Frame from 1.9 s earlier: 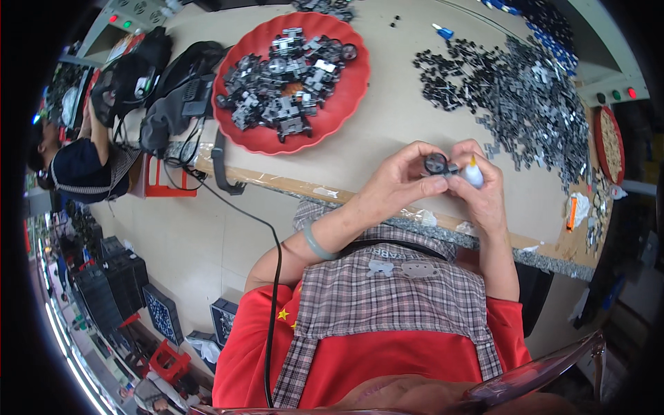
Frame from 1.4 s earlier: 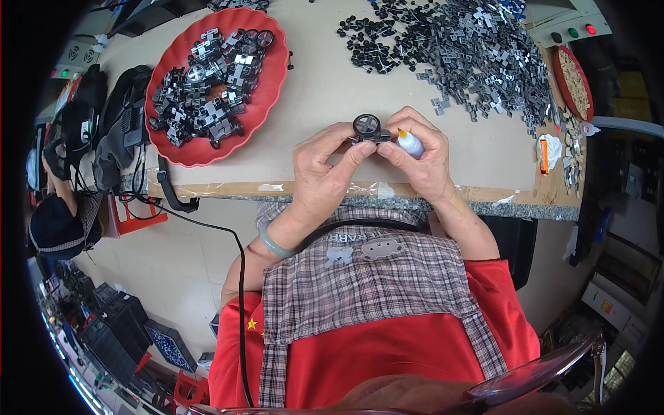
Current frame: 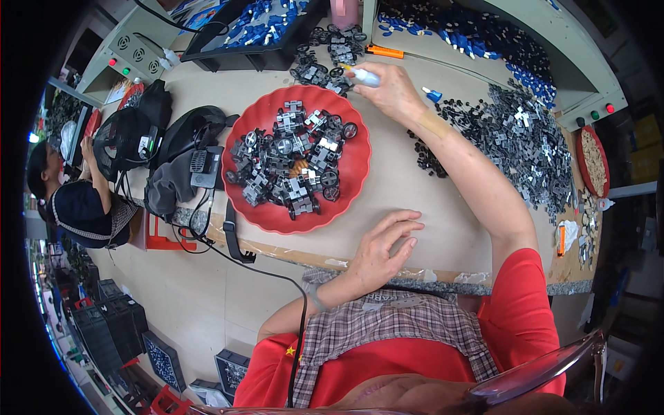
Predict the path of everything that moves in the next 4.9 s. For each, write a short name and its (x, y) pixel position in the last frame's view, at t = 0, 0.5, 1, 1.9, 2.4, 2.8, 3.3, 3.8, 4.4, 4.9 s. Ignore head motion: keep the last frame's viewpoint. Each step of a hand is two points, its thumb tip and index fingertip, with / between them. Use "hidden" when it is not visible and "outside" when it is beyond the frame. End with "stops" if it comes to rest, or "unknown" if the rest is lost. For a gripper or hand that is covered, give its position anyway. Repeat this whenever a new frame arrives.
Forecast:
white glue bottle with yellow nozzle: (366, 77) (391, 70) (464, 178) (460, 217) (459, 168) (454, 172) (450, 177) (470, 197) (442, 240) (465, 222)
grey wheeled toy chassis: hidden (373, 76) (422, 184) (404, 231) (410, 231) (413, 233) stops
small black axle with wheels: hidden hidden hidden hidden hidden hidden (432, 175) (447, 194) (419, 222) (421, 220)
left hand: (411, 240)/(419, 227) (413, 242)/(423, 229) (405, 228)/(406, 199) (397, 233)/(399, 215) (404, 235)/(406, 215) (407, 235)/(406, 210) (410, 238)/(412, 212) stops
right hand: (357, 87)/(353, 74) (375, 78)/(373, 68) (442, 190)/(438, 173) (443, 222)/(439, 211) (453, 167)/(454, 158) (450, 170)/(449, 160) (446, 177)/(444, 166) (447, 198)/(449, 186) (437, 237)/(432, 226) (440, 234)/(438, 207)

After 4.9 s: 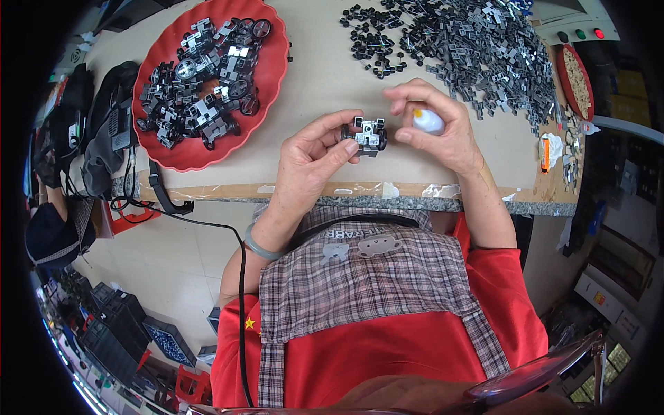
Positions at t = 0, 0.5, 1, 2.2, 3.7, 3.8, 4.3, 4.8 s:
white glue bottle with yellow nozzle: (427, 121) (436, 116) (429, 127) (429, 128) (422, 133) (431, 132) (431, 132) (462, 113)
grey wheeled toy chassis: (365, 136) (363, 131) (362, 132) (362, 127) stops
small black axle with wheels: (368, 122) (364, 118) (365, 119) (365, 115) stops
right hand: (395, 138)/(387, 103) (407, 128)/(426, 89) (417, 131)/(437, 89) (413, 134)/(440, 93) (406, 141)/(429, 102) (418, 141)/(440, 100) (418, 137)/(442, 100) (455, 120)/(470, 88)

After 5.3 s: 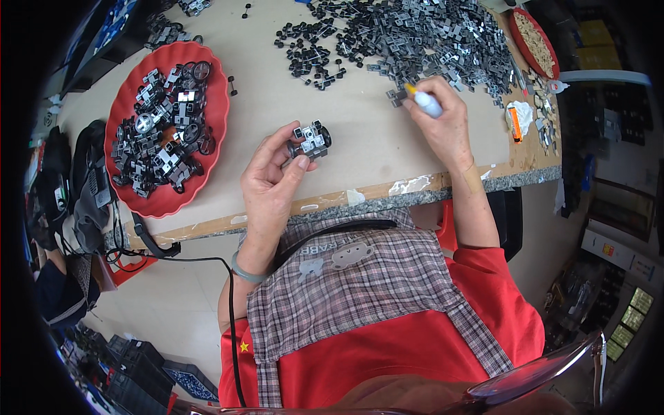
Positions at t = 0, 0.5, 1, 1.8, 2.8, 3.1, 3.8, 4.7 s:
white glue bottle with yellow nozzle: (426, 103) (405, 114) (404, 127) (382, 157) (370, 139) (362, 145) (365, 152) (362, 134)
grey wheeled toy chassis: (309, 141) (311, 142) (318, 146) (328, 158) (329, 156) (325, 148) (327, 149) (324, 137)
small grey plastic plate: (396, 96) (389, 101) (381, 120) (340, 151) (339, 163) (330, 158) (332, 160) hidden
left hand: (305, 158)/(296, 124) (307, 158)/(298, 124) (314, 159)/(304, 124) (335, 172)/(325, 135) (329, 167)/(317, 130) (328, 164)/(319, 139) (327, 162)/(320, 152) (329, 158)/(315, 149)
right hand: (411, 101)/(418, 93) (399, 116)/(390, 102) (391, 126)/(381, 113) (351, 157)/(346, 143) (346, 163)/(342, 144) (338, 169)/(334, 145) (336, 168)/(342, 156) (336, 148)/(337, 137)

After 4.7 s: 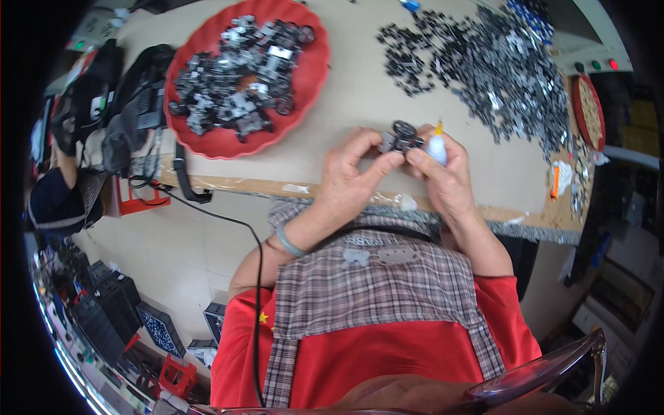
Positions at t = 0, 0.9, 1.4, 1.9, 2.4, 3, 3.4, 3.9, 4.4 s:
white glue bottle with yellow nozzle: (437, 148) outside outside (420, 108) (429, 161) (447, 130) (443, 96) (445, 151) (421, 171)
grey wheeled toy chassis: hidden hidden outside (385, 114) (397, 158) (375, 152) (379, 156) (385, 156) (387, 166)
small black axle with wheels: hidden hidden hidden hidden hidden hidden (427, 85) (409, 138) (390, 151)
left hand: (399, 160)/(388, 147) (393, 162)/(402, 148) (396, 164)/(406, 152) (374, 145)/(353, 96) (384, 171)/(392, 137) (365, 156)/(371, 126) (362, 148)/(383, 132) (368, 140)/(394, 136) (373, 148)/(395, 141)
right hand: (411, 152)/(413, 143) outside outside (399, 108)/(399, 105) (411, 159)/(409, 155) (419, 135)/(418, 132) (437, 94)/(435, 84) (423, 145)/(418, 129) (412, 160)/(399, 145)

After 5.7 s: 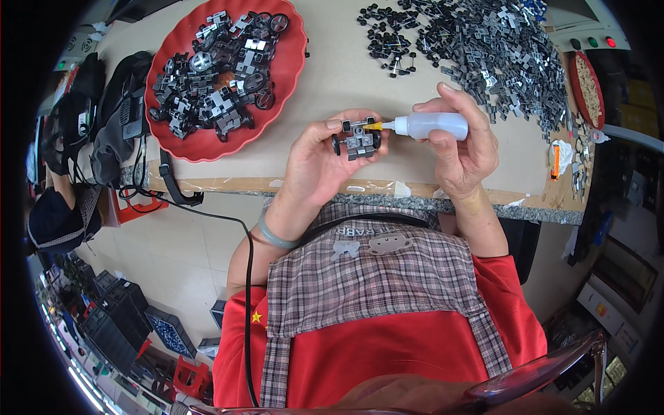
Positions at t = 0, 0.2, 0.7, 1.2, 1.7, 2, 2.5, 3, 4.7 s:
white glue bottle with yellow nozzle: (432, 126) (430, 127) (428, 127) (435, 127) (434, 128) (432, 129) (424, 137) (422, 135) (498, 103)
right hand: (425, 132)/(440, 86) (420, 136)/(436, 90) (414, 137)/(434, 90) (424, 138)/(440, 93) (422, 136)/(444, 94) (420, 136)/(442, 94) (416, 147)/(431, 101) (416, 146)/(431, 100) (484, 97)/(493, 83)

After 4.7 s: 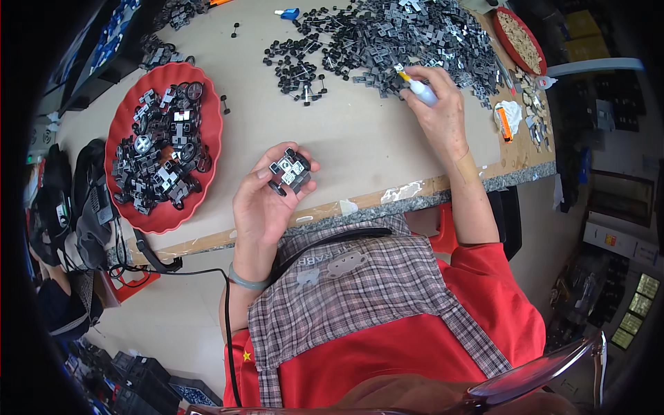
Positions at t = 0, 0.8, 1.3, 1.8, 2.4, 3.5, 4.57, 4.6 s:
white glue bottle with yellow nozzle: (421, 91) (374, 141) (377, 131) (391, 133) (375, 146) (371, 159) (361, 146) (360, 145)
grey wheeled toy chassis: (289, 172) (289, 172) (289, 172) (292, 171) (295, 170) (324, 178) (323, 162) (321, 159)
small grey plastic plate: (400, 91) (354, 122) (360, 127) (364, 136) (358, 140) (331, 167) stops
right hand: (406, 91)/(411, 73) (372, 139)/(362, 128) (363, 137)/(361, 122) (376, 141)/(374, 122) (370, 148)/(364, 133) (340, 176)/(335, 161) (338, 169)/(335, 154) (336, 164)/(333, 150)

